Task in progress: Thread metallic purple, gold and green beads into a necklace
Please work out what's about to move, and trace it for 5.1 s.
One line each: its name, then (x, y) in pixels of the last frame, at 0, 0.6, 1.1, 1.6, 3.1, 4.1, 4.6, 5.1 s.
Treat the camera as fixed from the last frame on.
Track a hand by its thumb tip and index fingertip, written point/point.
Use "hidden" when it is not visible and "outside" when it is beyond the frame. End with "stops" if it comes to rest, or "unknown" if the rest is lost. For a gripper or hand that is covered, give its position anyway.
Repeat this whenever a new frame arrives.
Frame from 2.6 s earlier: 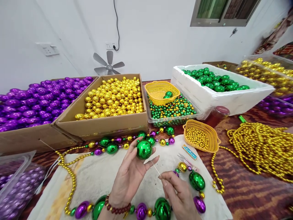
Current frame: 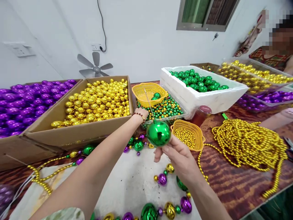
long beading needle: (149, 105) (162, 131) (164, 130) (161, 131) (128, 165) (134, 145) (151, 121) (156, 84)
large green oval bead: (159, 133) (167, 150) (168, 148) (165, 153) (135, 178) (130, 173) (137, 176) (145, 182)
small purple bead: (138, 153) (138, 153) (138, 153) hidden (110, 156) hidden hidden hidden
right hand: (164, 145)/(160, 147) (169, 161)/(166, 165) (171, 161)/(166, 155) (169, 165)/(166, 168) (147, 183)/(149, 193) (138, 141)/(139, 144) (148, 137)/(147, 140) (157, 109)/(156, 114)

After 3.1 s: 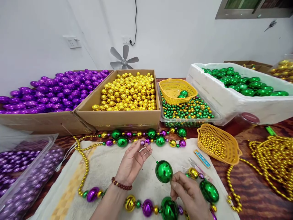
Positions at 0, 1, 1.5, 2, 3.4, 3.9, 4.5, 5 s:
long beading needle: (152, 156) (162, 138) (185, 117) (230, 72) (195, 44) (168, 134) (162, 141) (150, 155)
large green oval bead: (164, 172) (162, 164) (166, 169) (171, 176) (174, 182) stops
small purple bead: (143, 144) hidden hidden hidden (162, 172) stops
left hand: (141, 142)/(144, 139) (166, 150)/(169, 153) (172, 154)/(174, 157) (172, 160)/(174, 160) (161, 167)/(162, 167) (123, 125)/(125, 122) (125, 94)/(123, 97) (132, 138)/(136, 128)
right hand: (172, 180)/(173, 190) (167, 136)/(168, 138) (180, 134)/(177, 136) (217, 105)/(214, 110) (187, 103)/(180, 98) (172, 151)/(167, 149) (166, 159)/(161, 160) (159, 173)/(154, 173)

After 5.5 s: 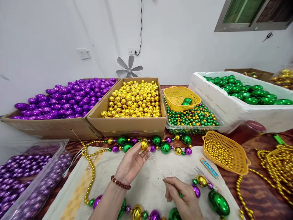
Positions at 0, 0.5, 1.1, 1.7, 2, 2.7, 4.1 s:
long beading needle: (157, 164) (156, 169) (155, 168) (155, 153) (165, 148) (188, 149) (157, 160)
gold oval bead: (144, 145) (144, 144) (143, 145) (161, 168) (172, 164) (188, 165) (164, 170)
left hand: (142, 144)/(143, 142) (140, 141)/(143, 138) (139, 143)/(143, 139) (159, 164)/(162, 158) (163, 158)/(164, 151) (186, 112)/(183, 110) (150, 150)/(153, 146)
right hand: (168, 184)/(163, 185) (166, 187)/(161, 189) (166, 188)/(160, 187) (165, 177)/(161, 181) (175, 172)/(173, 177) (188, 173)/(185, 177) (168, 177)/(166, 182)

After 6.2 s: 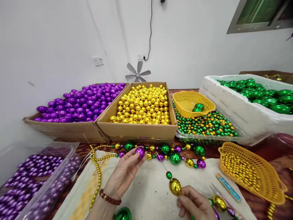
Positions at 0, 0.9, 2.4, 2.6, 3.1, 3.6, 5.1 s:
long beading needle: (163, 164) (151, 172) (150, 173) (149, 173) (147, 171) (149, 171) (184, 149)
gold oval bead: (175, 186) (166, 195) (159, 188) (158, 188) (158, 187) (157, 186) (179, 192)
small green bead: (169, 175) (159, 183) (153, 180) (152, 179) (151, 177) (152, 177) hidden
medium purple bead: (140, 153) (141, 154) (141, 163) (140, 163) (140, 162) (144, 164) hidden
left hand: (139, 152)/(140, 147) (137, 151)/(140, 153) (135, 163)/(138, 156) (135, 163)/(138, 156) (136, 161)/(137, 153) (140, 163)/(143, 157) (178, 176)/(181, 175)
right hand: (179, 192)/(178, 200) (172, 201)/(174, 211) (166, 193)/(165, 201) (166, 193)/(166, 202) (165, 193)/(164, 202) (164, 192)/(164, 201) (184, 153)/(180, 157)

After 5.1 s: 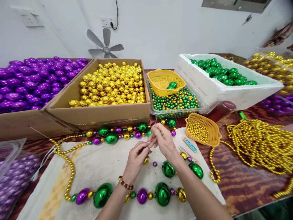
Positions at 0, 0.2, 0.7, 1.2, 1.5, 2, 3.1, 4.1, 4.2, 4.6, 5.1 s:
long beading needle: (155, 125) (173, 96) (207, 76) outside (268, 19) (186, 59) (166, 131) (157, 147) (156, 148) (156, 150) (93, 148)
gold oval bead: (146, 160) (147, 160) (148, 167) (148, 173) stops
small green bead: hidden hidden hidden (146, 159) (145, 162) (142, 168) stops
medium purple bead: hidden hidden hidden (145, 154) (143, 156) (141, 160) stops
left hand: (151, 148)/(153, 147) (150, 149)/(153, 147) (151, 152)/(154, 152) (146, 151)/(147, 149) (147, 154)/(148, 154) (146, 121)/(150, 110) (130, 155)/(134, 152) (170, 110)/(170, 108) (172, 109)/(171, 106) (177, 103)/(177, 101) (10, 163)/(20, 150)
right hand: (154, 128)/(151, 133) (166, 117)/(163, 120) (197, 97)/(194, 100) outside unknown

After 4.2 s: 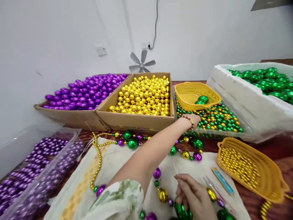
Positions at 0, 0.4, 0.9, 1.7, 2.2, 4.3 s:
long beading needle: (175, 169) (175, 171) (118, 151) (128, 183) (131, 185) hidden
small gold bead: hidden hidden (72, 149) (114, 169) (119, 162) hidden
left hand: (199, 126)/(198, 123) (208, 121)/(207, 119) (72, 149)/(78, 141) (112, 170)/(115, 164) (118, 161)/(121, 157) (209, 90)/(207, 89)
right hand: (178, 179)/(173, 181) (178, 176)/(174, 176) (124, 175)/(120, 175) (134, 211)/(130, 210) (137, 205)/(134, 209) unknown

